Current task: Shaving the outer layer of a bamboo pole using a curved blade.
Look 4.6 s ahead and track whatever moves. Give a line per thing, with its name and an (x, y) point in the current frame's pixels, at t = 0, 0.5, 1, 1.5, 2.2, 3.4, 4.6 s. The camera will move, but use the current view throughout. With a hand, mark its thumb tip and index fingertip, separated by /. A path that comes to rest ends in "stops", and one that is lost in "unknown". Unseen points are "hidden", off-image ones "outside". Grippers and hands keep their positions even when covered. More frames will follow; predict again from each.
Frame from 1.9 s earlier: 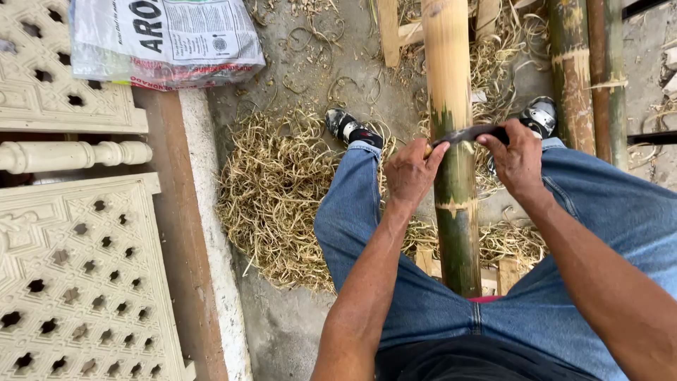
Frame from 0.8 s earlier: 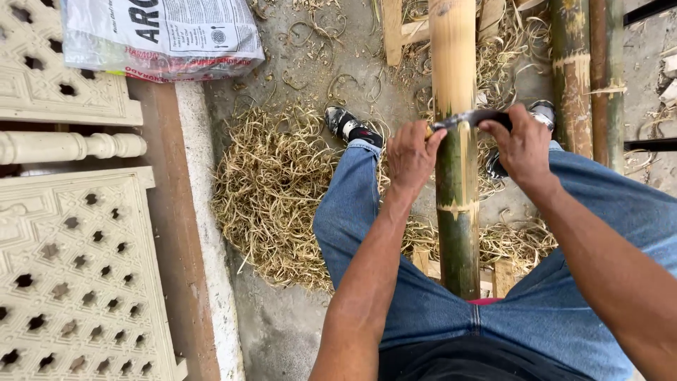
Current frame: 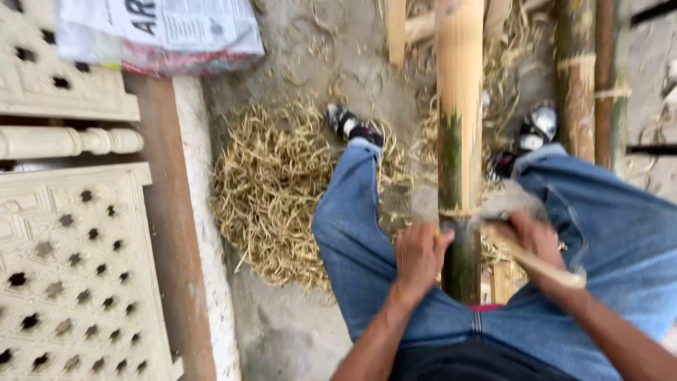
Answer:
curved sickle blade: (474, 223) (469, 86) (477, 163) (473, 212) (472, 151) (479, 255) (480, 272)
left hand: (453, 235)/(436, 237) (442, 101)/(428, 105) (450, 175)/(434, 178) (448, 224)/(433, 226) (448, 169)/(432, 173) (463, 270)/(447, 262) (464, 278)/(448, 271)
right hand: (497, 226)/(505, 225) (488, 87)/(503, 92) (489, 167)/(507, 171) (488, 216)/(503, 219) (488, 157)/(496, 155) (491, 259)/(502, 257) (493, 269)/(501, 265)

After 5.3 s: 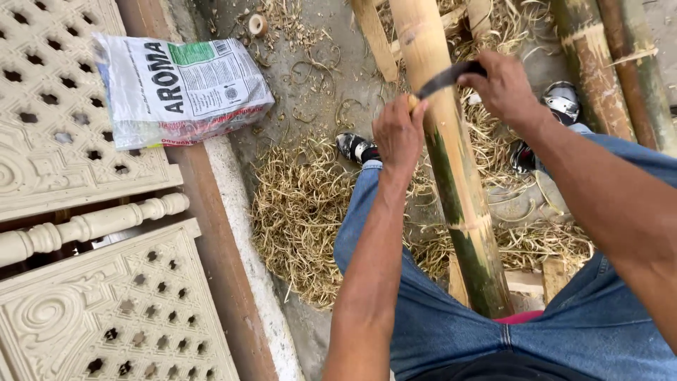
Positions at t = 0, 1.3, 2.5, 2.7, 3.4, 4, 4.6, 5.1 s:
curved sickle blade: (446, 76) (447, 90) (471, 229) (485, 279) (434, 86) (469, 219) (437, 105) (455, 158)
left hand: (426, 103)/(411, 102) (424, 116)/(408, 115) (450, 251)/(438, 250) (460, 290)/(447, 279) (413, 104)/(405, 107) (445, 235)/(432, 228) (415, 122)/(407, 123) (434, 177)/(422, 170)
right hand: (462, 73)/(468, 70) (456, 95)/(475, 86) (491, 228)/(503, 227) (504, 275)/(517, 268) (453, 78)/(470, 76) (484, 223)/(508, 224) (453, 103)/(463, 101) (472, 161)/(493, 163)

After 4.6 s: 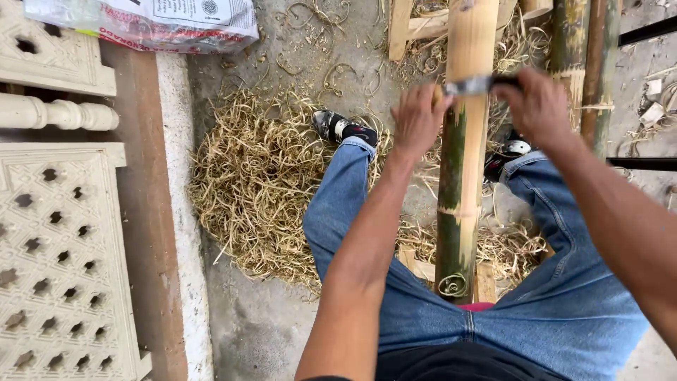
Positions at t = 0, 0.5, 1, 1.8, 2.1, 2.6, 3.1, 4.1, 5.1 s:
curved sickle blade: (478, 85) (478, 144) (461, 246) (478, 116) (480, 161) (468, 244) (475, 64) (462, 184) (474, 205)
left hand: (450, 96)/(438, 96) (452, 159)/(439, 149) (436, 255)/(427, 238) (452, 129)/(441, 122) (454, 171)/(440, 158) (443, 251)/(432, 237) (448, 79)/(436, 77) (439, 193)/(428, 183) (447, 215)/(435, 201)
right hand: (498, 87)/(504, 89) (493, 152)/(510, 160) (478, 256)/(495, 251) (498, 121)/(515, 126) (495, 166)/(519, 172) (486, 246)/(505, 250) (496, 70)/(517, 77) (484, 192)/(500, 194) (488, 216)/(514, 222)

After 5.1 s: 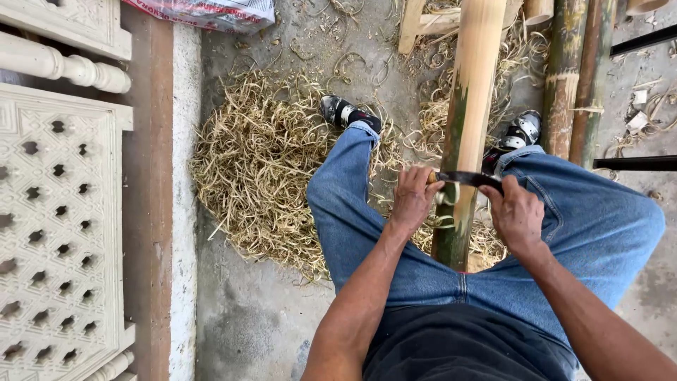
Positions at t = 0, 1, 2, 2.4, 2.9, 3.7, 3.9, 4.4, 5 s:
curved sickle blade: (469, 179) (475, 98) (387, 128) (407, 123) (382, 115) (499, 23) (493, 17) (488, 107) (465, 231)
partly shaved bamboo pole: (470, 97) (470, 97) (477, 95) (468, 80) (464, 86) (455, 110) stops
left hand: (442, 187)/(432, 174) (448, 110)/(440, 105) (374, 172)/(377, 179) (388, 159)/(393, 168) (369, 160)/(377, 169) (473, 34)/(459, 32) (476, 24)/(457, 12) (469, 115)/(452, 102) (456, 230)/(439, 224)
right hand: (481, 189)/(504, 197) (495, 106)/(513, 117) (440, 204)/(467, 196) (434, 191)/(475, 184) (437, 195)/(455, 183) (516, 29)/(539, 12) (502, 23)/(509, 31) (491, 113)/(506, 117) (477, 232)/(488, 236)

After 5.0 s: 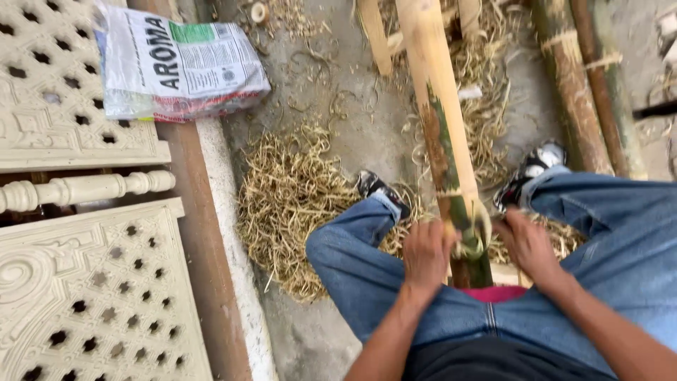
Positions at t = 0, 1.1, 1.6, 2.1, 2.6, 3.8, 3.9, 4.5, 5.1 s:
curved sickle blade: (476, 229) (453, 125) (468, 239) (436, 61) (447, 119) (430, 41) (433, 40) (455, 166) (445, 136)
left hand: (460, 234)/(443, 231) (432, 141)/(416, 134) (448, 243)/(433, 235) (416, 78)/(405, 78) (424, 137)/(411, 135) (412, 62)/(398, 58) (412, 63)/(398, 62) (434, 180)/(422, 173) (424, 150)/(414, 149)
right hand: (492, 225)/(507, 225) (463, 128)/(485, 128) (488, 244)/(499, 241) (451, 60)/(459, 62) (459, 125)/(477, 123) (445, 43)/(455, 42) (441, 48)/(453, 44) (465, 173)/(490, 171) (461, 139)/(471, 140)

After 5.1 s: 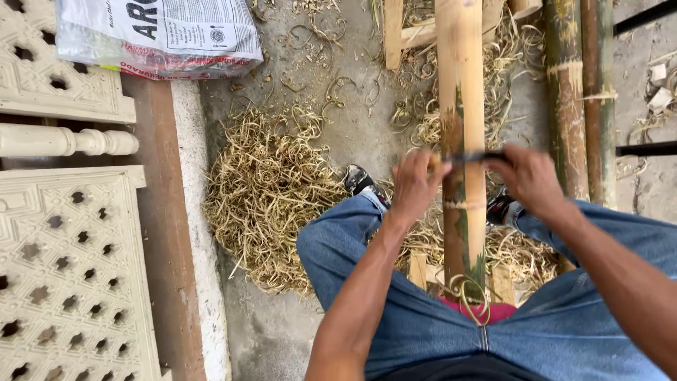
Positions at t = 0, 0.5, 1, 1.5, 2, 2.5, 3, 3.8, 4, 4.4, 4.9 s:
curved sickle blade: (472, 157) (473, 73) (476, 189) (484, 183) (474, 271) (478, 271) (485, 230) (373, 171) (380, 171) (375, 142) (475, 65)
partly shaved bamboo pole: (462, 119) (462, 119) (462, 119) (462, 119) (462, 119) (462, 119) (462, 119) (468, 102) (464, 107) (471, 116) (471, 116)
left hand: (450, 168)/(436, 165) (450, 87)/(435, 86) (456, 198)/(440, 187) (462, 197)/(447, 192) (458, 270)/(441, 263) (460, 278)/(442, 275) (468, 246)/(450, 231) (371, 220)/(382, 227) (375, 217)/(386, 227) (365, 186)/(376, 196) (449, 78)/(432, 87)
right hand: (489, 162)/(497, 164) (489, 77)/(507, 79) (486, 196)/(511, 198) (493, 188)/(509, 189) (489, 280)/(501, 278) (500, 270)/(509, 267) (500, 235)/(511, 235) (441, 231)/(485, 223) (446, 230)/(474, 217) (492, 198)/(503, 188) (492, 72)/(493, 73)

